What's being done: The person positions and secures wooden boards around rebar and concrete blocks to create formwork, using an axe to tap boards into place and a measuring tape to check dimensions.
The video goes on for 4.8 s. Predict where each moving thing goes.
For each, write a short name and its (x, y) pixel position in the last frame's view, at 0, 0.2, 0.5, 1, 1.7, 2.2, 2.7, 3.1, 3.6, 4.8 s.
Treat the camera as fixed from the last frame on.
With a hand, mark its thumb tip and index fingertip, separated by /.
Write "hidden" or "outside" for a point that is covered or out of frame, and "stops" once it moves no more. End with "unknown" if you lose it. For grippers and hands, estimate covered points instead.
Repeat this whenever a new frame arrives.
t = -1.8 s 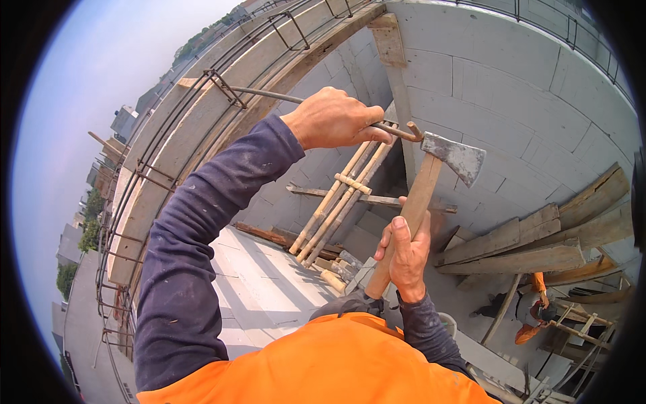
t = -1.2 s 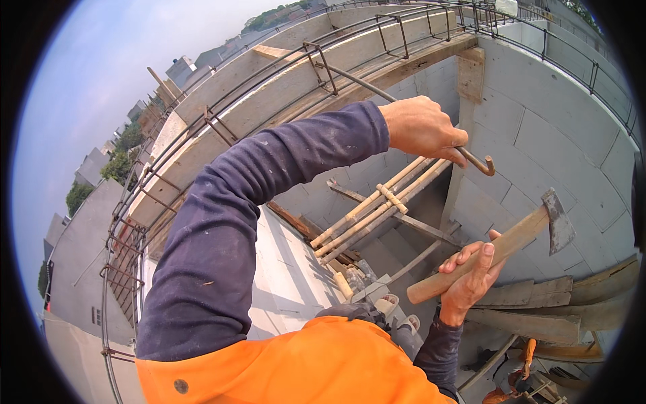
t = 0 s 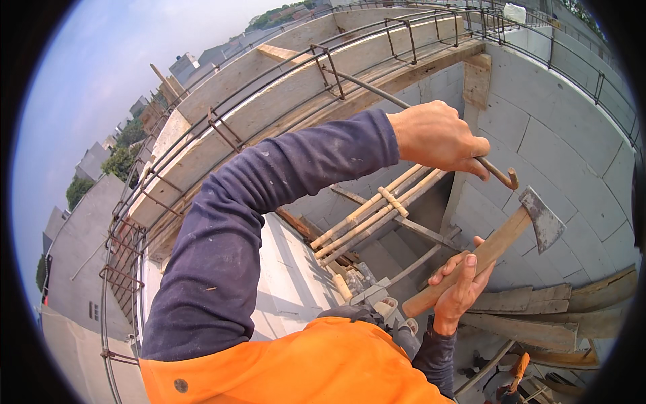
wooden-handled axe: (494, 246) (492, 247) (489, 238) (538, 323) (505, 245) (508, 246) (506, 246) (496, 232) (515, 250) (512, 240)
left hand: (477, 182)/(457, 152) (474, 181)/(454, 152) (467, 174)/(451, 147) (477, 171)/(458, 147) (485, 167)/(465, 140) (481, 169)/(465, 144) (480, 171)/(463, 146) (475, 164)/(461, 142) (471, 169)/(453, 148) (482, 160)/(467, 139)
right hand: (474, 254)/(477, 238) (473, 255)/(475, 238) (465, 251)/(469, 233) (569, 348)/(573, 322) (483, 251)/(487, 238) (484, 254)/(487, 239) (481, 254)/(485, 237) (468, 247)/(476, 231) (492, 255)/(495, 242) (483, 251)/(487, 235)

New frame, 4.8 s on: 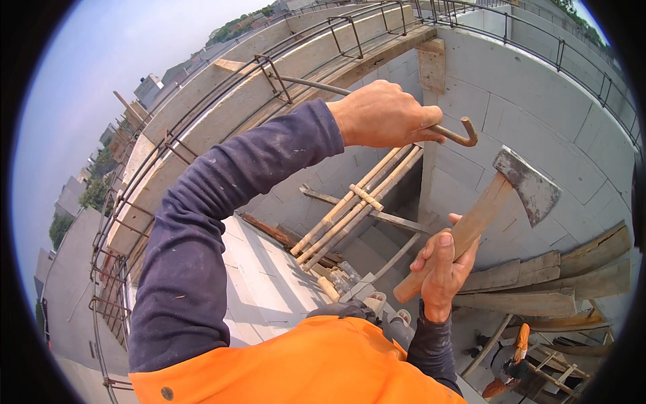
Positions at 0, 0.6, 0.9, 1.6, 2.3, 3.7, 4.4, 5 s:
wooden-handled axe: (477, 217) (501, 249) (493, 226) (482, 225) (482, 223) (509, 140) (282, 31) (278, 33)
hooked steel rod: (378, 105) (379, 103) (373, 110) (375, 99) (373, 101) (376, 233) (254, 98) (252, 87)
left hand: (433, 142)/(414, 124) (436, 139)/(416, 124) (429, 154)/(412, 139) (433, 136)/(416, 121) (435, 138)/(415, 124) (421, 271)/(398, 259) (257, 118)/(276, 115) (247, 74)/(272, 76)
right hand: (447, 233)/(451, 216) (483, 241)/(478, 228) (476, 230)/(476, 221) (460, 235)/(461, 224) (454, 233)/(456, 222) (493, 154)/(499, 132) (283, 32)/(319, 17) (275, 31)/(314, 19)

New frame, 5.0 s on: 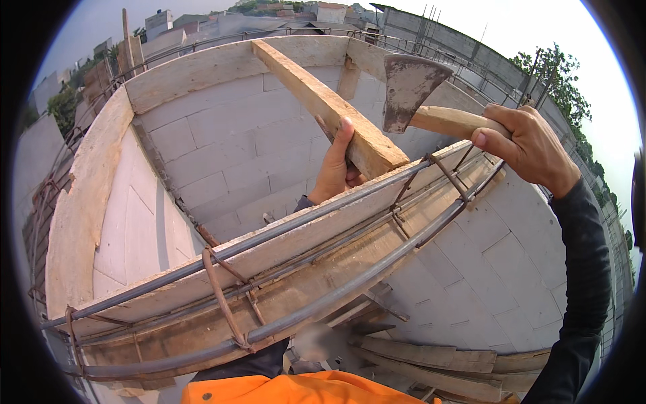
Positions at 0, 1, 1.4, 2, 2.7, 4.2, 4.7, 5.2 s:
wooden-handled axe: (449, 120) (517, 49) (493, 50) (548, 57) (442, 125) (470, 122) (560, 301) (445, 350)
hooked steel rod: (333, 139) (334, 142) (338, 144) (331, 140) (326, 142) (334, 145) (322, 135) (306, 126)
left hand: (340, 119)/(365, 140) (341, 120)/(370, 133) (345, 123)/(373, 130) (341, 126)/(369, 132) (328, 123)/(359, 120) (341, 130)/(366, 139) (312, 173)/(325, 180) (278, 209)/(287, 212)
right hand: (474, 138)/(494, 144) (515, 59)/(517, 90) (510, 68)/(511, 87) (518, 61)/(518, 87) (463, 139)/(491, 129) (489, 125)/(527, 123) (568, 321)/(540, 313) (448, 356)/(433, 368)

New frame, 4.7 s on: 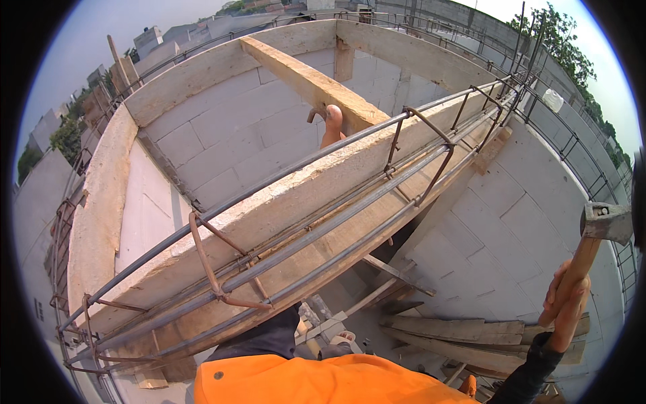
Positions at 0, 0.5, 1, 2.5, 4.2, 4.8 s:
wooden-handled axe: (579, 263) (467, 323) (453, 330) (451, 375) (419, 371) (415, 334)
hooked steel rod: (319, 115) (305, 110) (384, 317) (442, 359) (421, 347) (441, 302)
left hand: (314, 152)/(329, 158) (289, 193)/(298, 195) (360, 268)/(380, 274) (396, 179)/(370, 121) (437, 320)/(423, 305) (430, 327)/(428, 323)
right hand: (589, 284)/(560, 277) (470, 328)/(456, 342) (438, 339)/(438, 329) (440, 376)/(439, 382) (412, 373)/(407, 374) (409, 363)/(414, 355)

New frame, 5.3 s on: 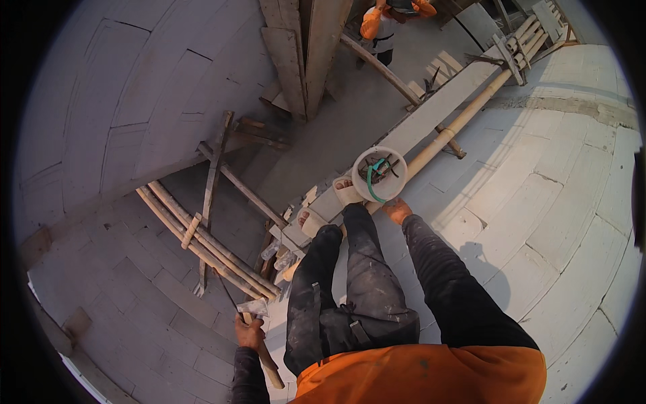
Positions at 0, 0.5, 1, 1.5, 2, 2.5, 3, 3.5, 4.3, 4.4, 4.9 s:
wooden-handled axe: (258, 343) (277, 351) (257, 329) (221, 322) (225, 322) (226, 339) (219, 357) (237, 359) (271, 371) (269, 370) (267, 366)
hooked steel rod: (233, 304) (255, 319) (224, 313) (162, 333) (159, 335) (142, 329) (126, 378) hidden hidden hidden hidden
white bucket with green handle: (380, 175) (375, 173) (344, 188) (243, 294) (253, 330) (237, 316) (212, 346) (215, 350) (251, 366) (250, 366) (242, 358)
left hand: (258, 321)/(250, 313) (280, 334)/(271, 329) (256, 317)/(252, 312) (196, 303)/(191, 290) (195, 312)/(197, 282) (189, 323)/(198, 307) (170, 339)/(187, 344) (199, 348)/(211, 350) (245, 366)/(250, 366) (245, 367)/(251, 367) (242, 360)/(249, 361)
right hand: (377, 206)/(392, 197) (361, 170)/(370, 171) (341, 182)/(351, 164) (244, 295)/(245, 281) (235, 326)/(254, 317) (205, 308)/(235, 308) (196, 359)/(195, 341) (53, 312)/(73, 290) unknown

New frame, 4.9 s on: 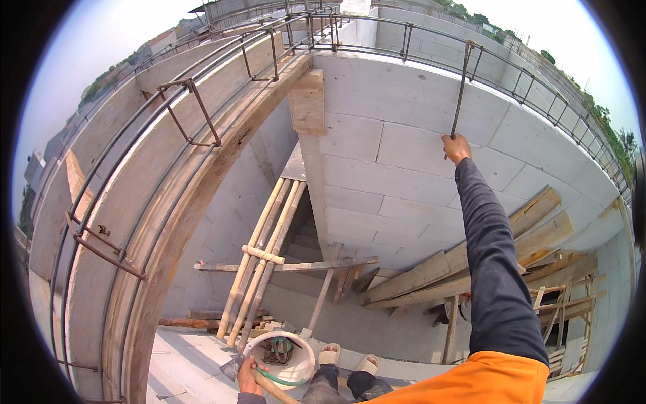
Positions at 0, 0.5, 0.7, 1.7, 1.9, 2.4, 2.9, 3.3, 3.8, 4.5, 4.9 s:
wooden-handled axe: (260, 381) (233, 370) (231, 371) (296, 374) (314, 368) (378, 360) (407, 365) (427, 368) (426, 349) (414, 347) (412, 348)
white bucket with green handle: (279, 363) (278, 362) (274, 362) (307, 355) (327, 347) (390, 352) (404, 366) (421, 370) (417, 360) (405, 353) hidden
left hand: (249, 357)/(252, 364) (250, 362)/(251, 362) (246, 363)/(248, 362) (291, 343)/(291, 354) (309, 333)/(309, 345) (366, 328)/(373, 334) (371, 372)/(373, 369) (269, 372)/(272, 364) outside unknown
right hand: (442, 134)/(448, 141) (442, 134)/(448, 136) (441, 131)/(448, 133) (354, 312)/(356, 306) (319, 376)/(319, 364) (370, 369)/(367, 361) (399, 370)/(396, 367) (417, 369)/(416, 368) (417, 354)/(418, 355) (391, 354)/(394, 354) (392, 355)/(395, 356)

